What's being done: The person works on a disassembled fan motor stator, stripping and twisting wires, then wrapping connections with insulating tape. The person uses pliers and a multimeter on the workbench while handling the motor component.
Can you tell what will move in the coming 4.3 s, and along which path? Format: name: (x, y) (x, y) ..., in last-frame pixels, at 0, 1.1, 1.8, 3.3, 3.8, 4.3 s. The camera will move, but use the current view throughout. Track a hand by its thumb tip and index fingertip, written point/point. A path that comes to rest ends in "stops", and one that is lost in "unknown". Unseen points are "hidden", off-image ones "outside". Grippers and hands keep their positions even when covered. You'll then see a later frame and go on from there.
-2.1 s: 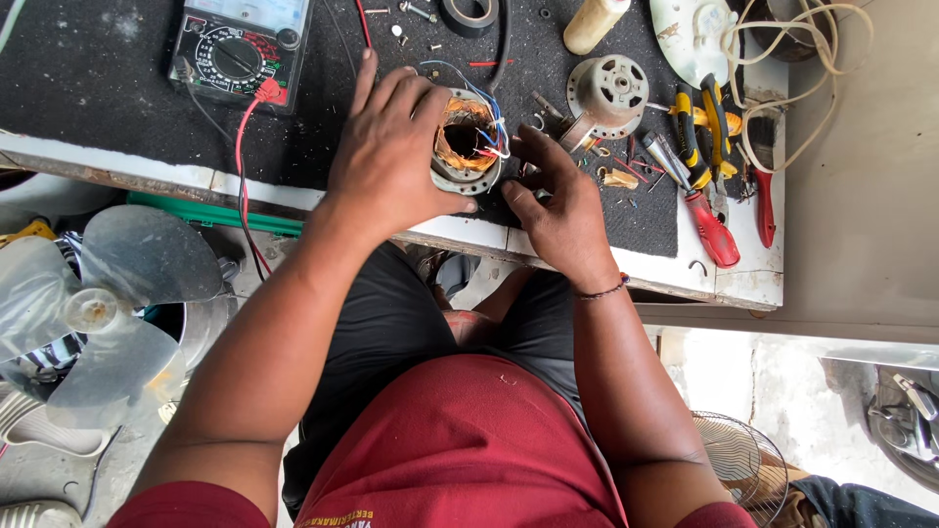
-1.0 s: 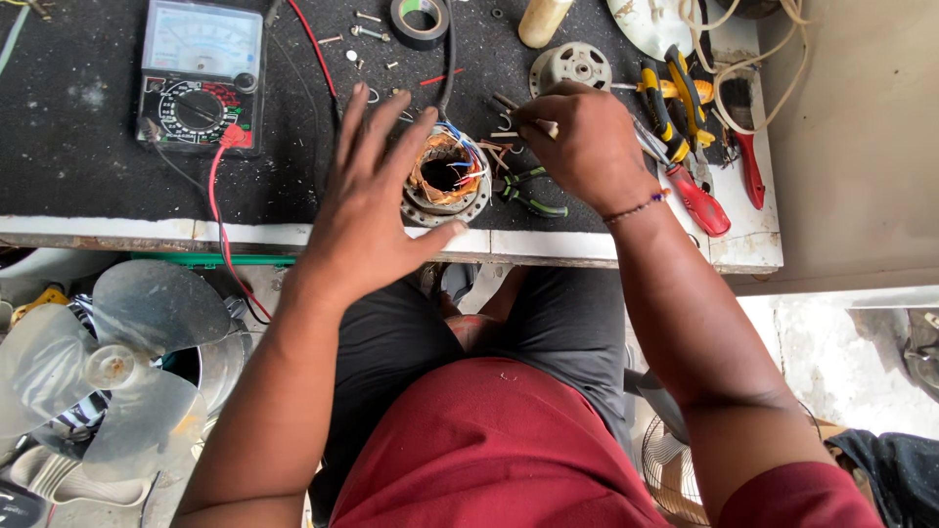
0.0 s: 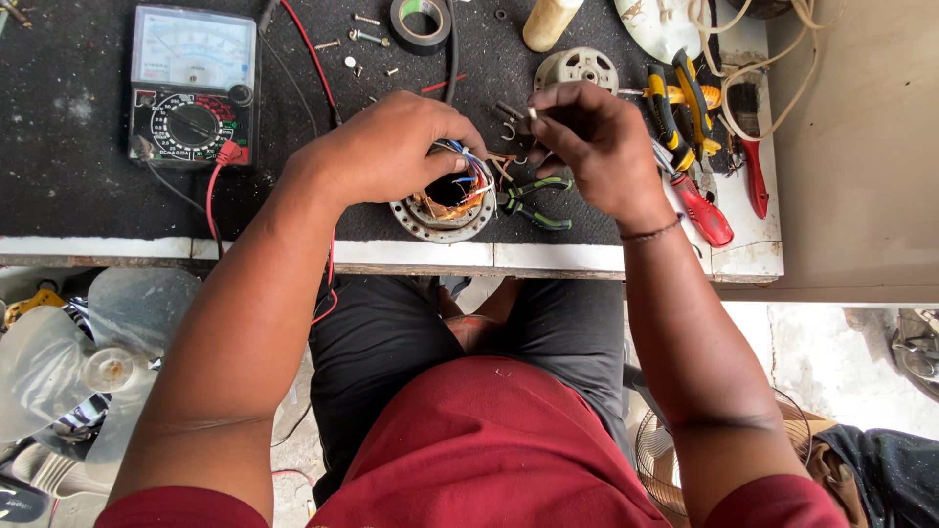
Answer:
left hand: (461, 164)/(480, 158) (445, 156)/(470, 122) (477, 132)/(491, 112) (502, 133)/(502, 132) (497, 120)/(495, 129) (494, 118)/(492, 125)
right hand: (536, 125)/(535, 106) (497, 180)/(512, 135) (502, 144)/(503, 135) (549, 160)/(544, 147) (512, 140)/(509, 117) (505, 175)/(504, 160)

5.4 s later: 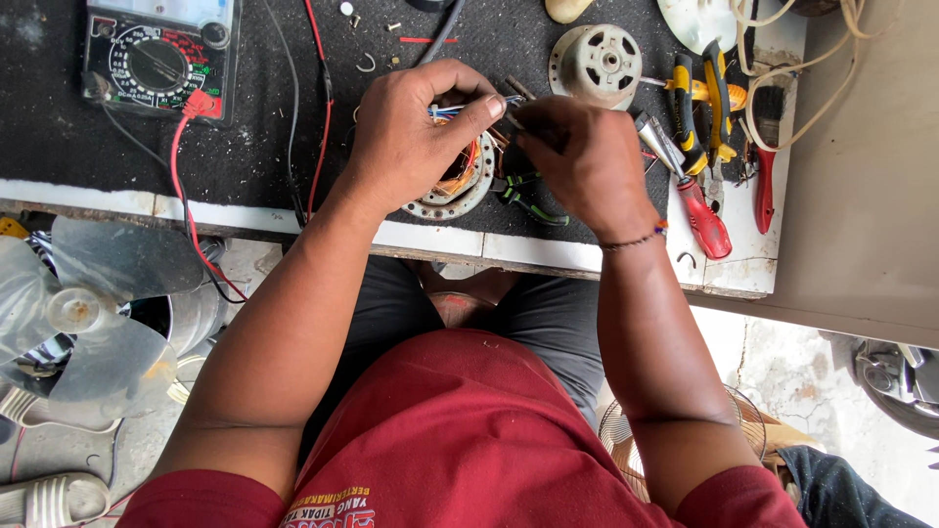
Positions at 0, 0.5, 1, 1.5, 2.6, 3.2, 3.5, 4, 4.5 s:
cream insulating sleeve piece: (514, 122) (529, 115) (545, 109) hidden (546, 110) (526, 116) (523, 117) (539, 116) (546, 115)
left hand: (495, 100)/(495, 106) (494, 98)/(492, 106) (496, 99)/(494, 105) (505, 114)/(511, 106) stops
right hand: (522, 138)/(513, 116) (493, 135)/(501, 127) (551, 123)/(536, 102) (570, 121)/(540, 113) (549, 125)/(554, 107) (545, 118)/(527, 111) (544, 119)/(525, 110) (535, 129)/(530, 107) (547, 125)/(548, 119)

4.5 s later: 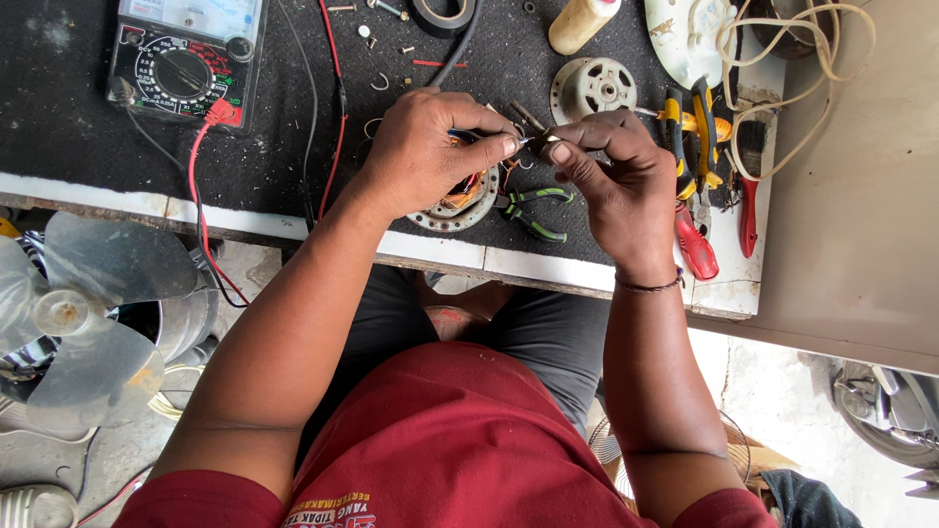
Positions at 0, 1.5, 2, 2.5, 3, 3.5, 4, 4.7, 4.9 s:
cream insulating sleeve piece: (553, 138) (562, 135) (552, 138) (543, 139) (544, 140) (546, 146) (532, 142) hidden hidden
right hand: (553, 148)/(554, 142) (559, 147)/(566, 122) (544, 149)/(546, 133) (539, 145)/(542, 136) (535, 148)/(550, 140) (536, 155)/(531, 136) (535, 147)/(531, 133) (575, 100)/(570, 95) (534, 114)/(512, 108)

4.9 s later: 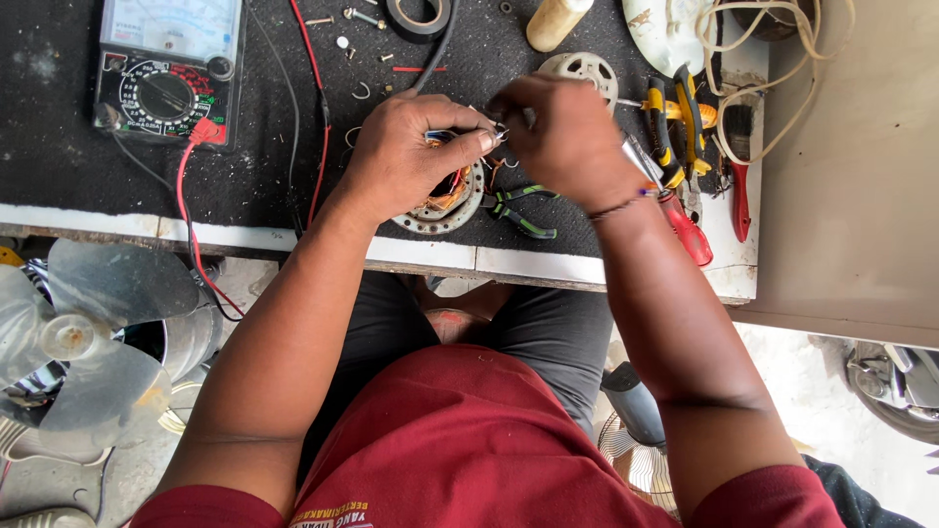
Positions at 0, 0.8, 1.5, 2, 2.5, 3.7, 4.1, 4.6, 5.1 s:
cream insulating sleeve piece: hidden (549, 95) (537, 92) (501, 102) (515, 96) (514, 116) (512, 108) hidden hidden
cream insulating sleeve piece: hidden (516, 127) (491, 137) (472, 144) (470, 146) (455, 156) (456, 159) (471, 156) (501, 202)
left hand: (491, 137)/(494, 132) (487, 139)/(494, 139) (487, 142)/(489, 143) (494, 146)/(492, 140) (471, 147)/(487, 141) (471, 147)/(478, 147) (472, 147)/(474, 142) (463, 142)/(471, 145) (429, 106)/(439, 96)
right hand: (512, 114)/(491, 109) (527, 144)/(530, 130) (524, 139)/(510, 134) (517, 138)/(484, 139) (514, 137)/(491, 130) (507, 151)/(485, 143) (490, 159)/(483, 129) (483, 121)/(494, 120) (503, 125)/(511, 122)

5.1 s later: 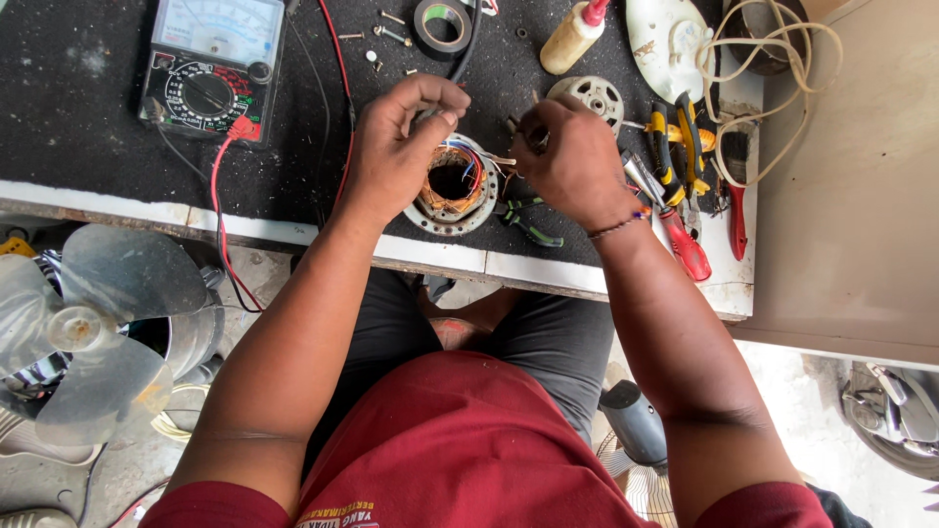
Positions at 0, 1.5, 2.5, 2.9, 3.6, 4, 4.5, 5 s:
green and black cutting pliers: (527, 219) (543, 213) (598, 233) stops
cream insulating sleeve piece: hidden hidden hidden (520, 146) (519, 185) (512, 193) (530, 213) (536, 171)
left hand: (453, 113)/(464, 105) (461, 229)/(432, 161) (440, 232)/(413, 147) (442, 215)/(436, 170) (514, 186)/(519, 169) (497, 193)/(508, 176) (511, 215)/(531, 200) (521, 168)/(514, 180)
right hand: (518, 137)/(525, 135) (511, 234)/(516, 194) (504, 154)/(486, 149) (531, 151)/(524, 144) (523, 196)/(530, 175) (522, 210)/(529, 191) (534, 208)/(533, 204) (547, 176)/(548, 162)

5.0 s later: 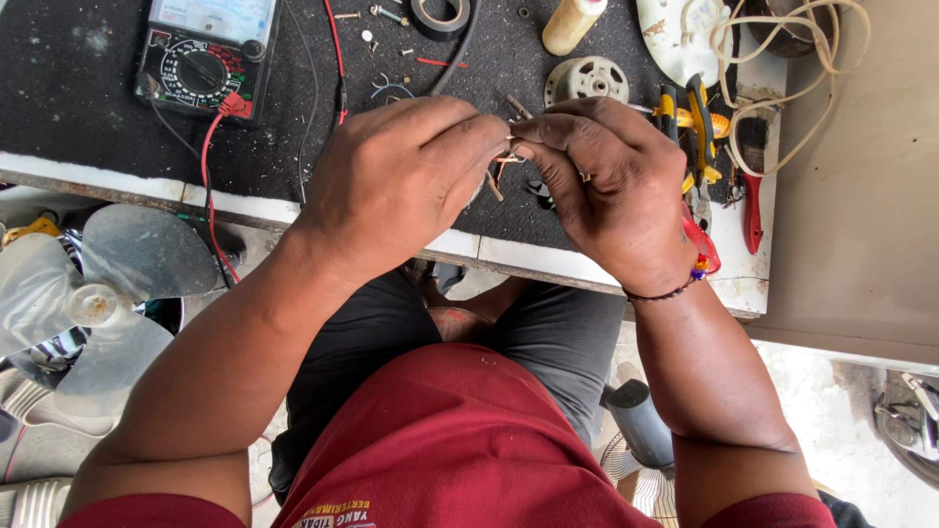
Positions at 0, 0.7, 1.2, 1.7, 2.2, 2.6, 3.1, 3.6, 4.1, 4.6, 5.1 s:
cream insulating sleeve piece: (511, 139) (434, 168) (443, 164) (441, 163) (445, 165) (443, 164) (447, 171) (448, 174) (454, 177) (446, 174) (446, 174)
left hand: (494, 137)/(487, 149) (421, 171)/(427, 159) (428, 166)/(438, 158) (429, 167)/(434, 157) (438, 171)/(436, 168) (432, 170)/(431, 163) (444, 179)/(439, 170) (442, 179)/(438, 175) (449, 186)/(440, 184) (432, 186)/(437, 152) (434, 188)/(417, 145)
right hand: (521, 145)/(524, 131) (479, 160)/(474, 149) (464, 165)/(462, 161) (456, 164)/(458, 158) (450, 160)/(456, 157) (464, 165)/(458, 161) (453, 166)/(455, 167) (455, 162)/(456, 168) (456, 166)/(454, 171) (510, 144)/(507, 140) (485, 133)/(504, 138)

